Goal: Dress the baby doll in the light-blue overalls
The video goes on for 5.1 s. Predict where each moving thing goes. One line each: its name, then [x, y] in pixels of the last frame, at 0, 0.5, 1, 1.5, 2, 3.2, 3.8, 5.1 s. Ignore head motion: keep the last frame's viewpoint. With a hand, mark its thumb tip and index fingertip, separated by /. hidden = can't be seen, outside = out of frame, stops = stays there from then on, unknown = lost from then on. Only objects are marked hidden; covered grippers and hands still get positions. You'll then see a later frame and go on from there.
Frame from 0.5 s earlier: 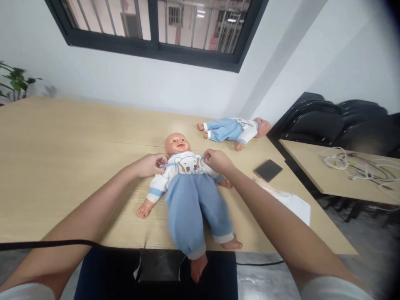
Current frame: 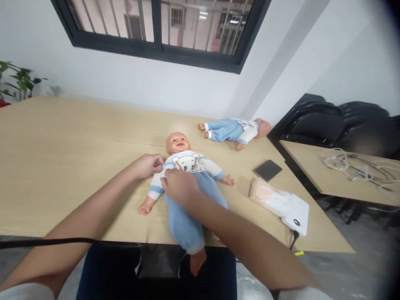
light-blue overalls: [200, 188] [198, 189] [201, 190] [199, 189] [199, 187] [182, 181] [182, 187] [175, 183]
left hand: [164, 168]/[163, 167] [162, 163]/[161, 164] [162, 160]/[162, 161] [160, 169]/[158, 167] [160, 170]/[159, 166] [223, 177]/[222, 181] [216, 189]/[217, 185] [214, 185]/[214, 187]
right hand: [163, 178]/[166, 178] [159, 187]/[158, 188] [163, 196]/[160, 196] [156, 200]/[158, 196] [161, 188]/[158, 185] [205, 154]/[201, 154] [204, 160]/[202, 158] [203, 165]/[200, 167]

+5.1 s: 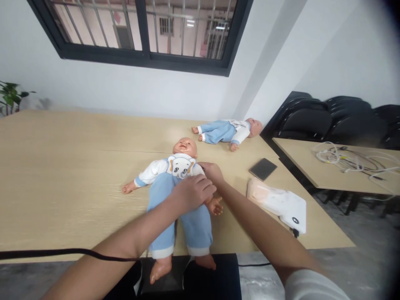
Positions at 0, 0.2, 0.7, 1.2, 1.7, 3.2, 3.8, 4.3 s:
baby doll in white top: [180, 178] [180, 178] [180, 179] [180, 178] [186, 183] [182, 175] [183, 176] [178, 167]
light-blue overalls: [170, 189] [171, 189] [170, 189] [168, 204] [187, 193] [183, 190] [184, 191] [179, 177]
left hand: [209, 189]/[209, 190] [208, 189]/[210, 187] [206, 200]/[216, 188] [159, 162]/[164, 162] [167, 166]/[168, 166] [161, 169]/[160, 159] [179, 200]/[168, 180] [185, 199]/[181, 178]
right hand: [197, 169]/[195, 170] [199, 170]/[196, 176] [199, 166]/[195, 168] [164, 182]/[163, 178] [155, 178]/[154, 176] [190, 175]/[193, 163] [196, 194]/[198, 178] [194, 180]/[195, 170]

